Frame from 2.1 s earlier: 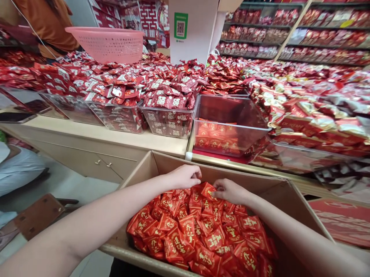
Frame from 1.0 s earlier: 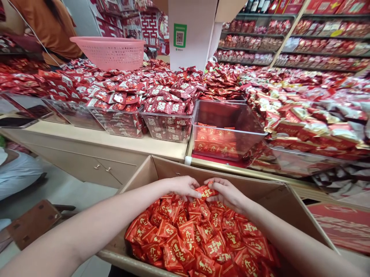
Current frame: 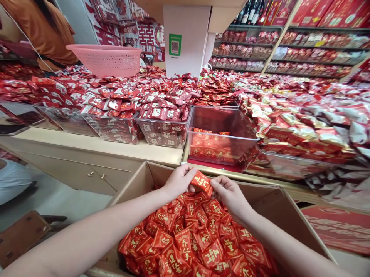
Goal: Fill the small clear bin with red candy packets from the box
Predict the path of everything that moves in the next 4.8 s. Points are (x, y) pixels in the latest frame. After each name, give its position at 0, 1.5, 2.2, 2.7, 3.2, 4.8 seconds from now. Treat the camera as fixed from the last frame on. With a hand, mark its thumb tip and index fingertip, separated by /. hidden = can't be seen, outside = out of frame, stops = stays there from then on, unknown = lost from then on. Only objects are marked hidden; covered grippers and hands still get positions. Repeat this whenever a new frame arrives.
left hand: (198, 168)/(197, 174) (201, 180)/(195, 190) (200, 183)/(191, 192) (200, 185)/(192, 193) (201, 187)/(191, 194) (180, 220)/(182, 211)
right hand: (212, 180)/(213, 186) (242, 146)/(240, 142) (223, 140)/(221, 138) (216, 146)/(218, 144) (213, 144)/(222, 141) (214, 123)/(219, 126)

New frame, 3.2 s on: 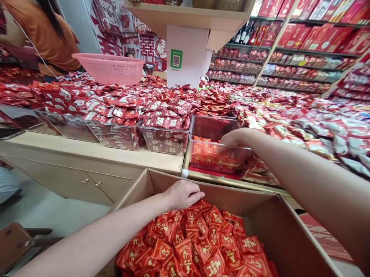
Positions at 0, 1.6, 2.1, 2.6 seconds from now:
left hand: (203, 194)/(194, 202) (181, 230)/(183, 220) (187, 249)/(181, 234) (207, 207)/(198, 204)
right hand: (214, 152)/(222, 149) (215, 132)/(219, 135) (213, 276)/(202, 254) (213, 210)/(207, 196)

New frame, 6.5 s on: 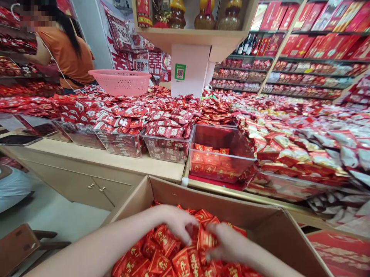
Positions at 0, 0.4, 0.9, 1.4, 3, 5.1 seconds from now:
small stack of red candy packets: (207, 240) (211, 209) (211, 208) hidden (211, 204) hidden
left hand: (194, 251)/(200, 241) (212, 214)/(208, 214) (209, 202)/(202, 202) (179, 249)/(183, 248) (210, 214)/(206, 212) unknown
right hand: (207, 253)/(208, 236) (213, 217)/(213, 217) (216, 214)/(215, 208) (240, 240)/(234, 238) (218, 203)/(217, 205) unknown

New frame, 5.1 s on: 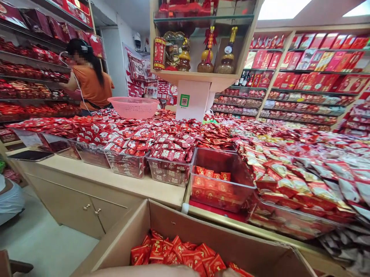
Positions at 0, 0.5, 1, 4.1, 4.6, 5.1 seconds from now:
small stack of red candy packets: hidden (206, 260) (205, 250) hidden hidden hidden

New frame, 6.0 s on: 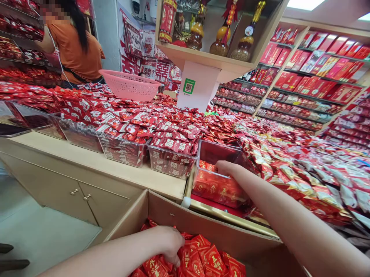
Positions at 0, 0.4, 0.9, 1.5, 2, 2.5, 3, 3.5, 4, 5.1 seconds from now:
left hand: (176, 271)/(181, 252) (180, 271)/(180, 250) (179, 273)/(182, 250) (174, 270)/(179, 250) (174, 272)/(177, 249) (175, 272)/(179, 252) (177, 270)/(179, 250) (175, 270)/(178, 250) (171, 273)/(174, 252) (209, 270)/(205, 264)
right hand: (215, 177)/(217, 177) (210, 171)/(213, 172) (211, 175)/(213, 178) (220, 182)/(215, 185) (214, 175)/(212, 173) (212, 178)/(213, 177) (216, 176)/(218, 175) unknown

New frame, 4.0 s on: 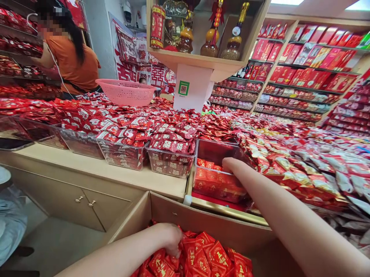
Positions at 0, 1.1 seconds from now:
left hand: (177, 269)/(180, 249) (213, 262)/(209, 258)
right hand: (217, 158)/(219, 157) (214, 233)/(215, 236)

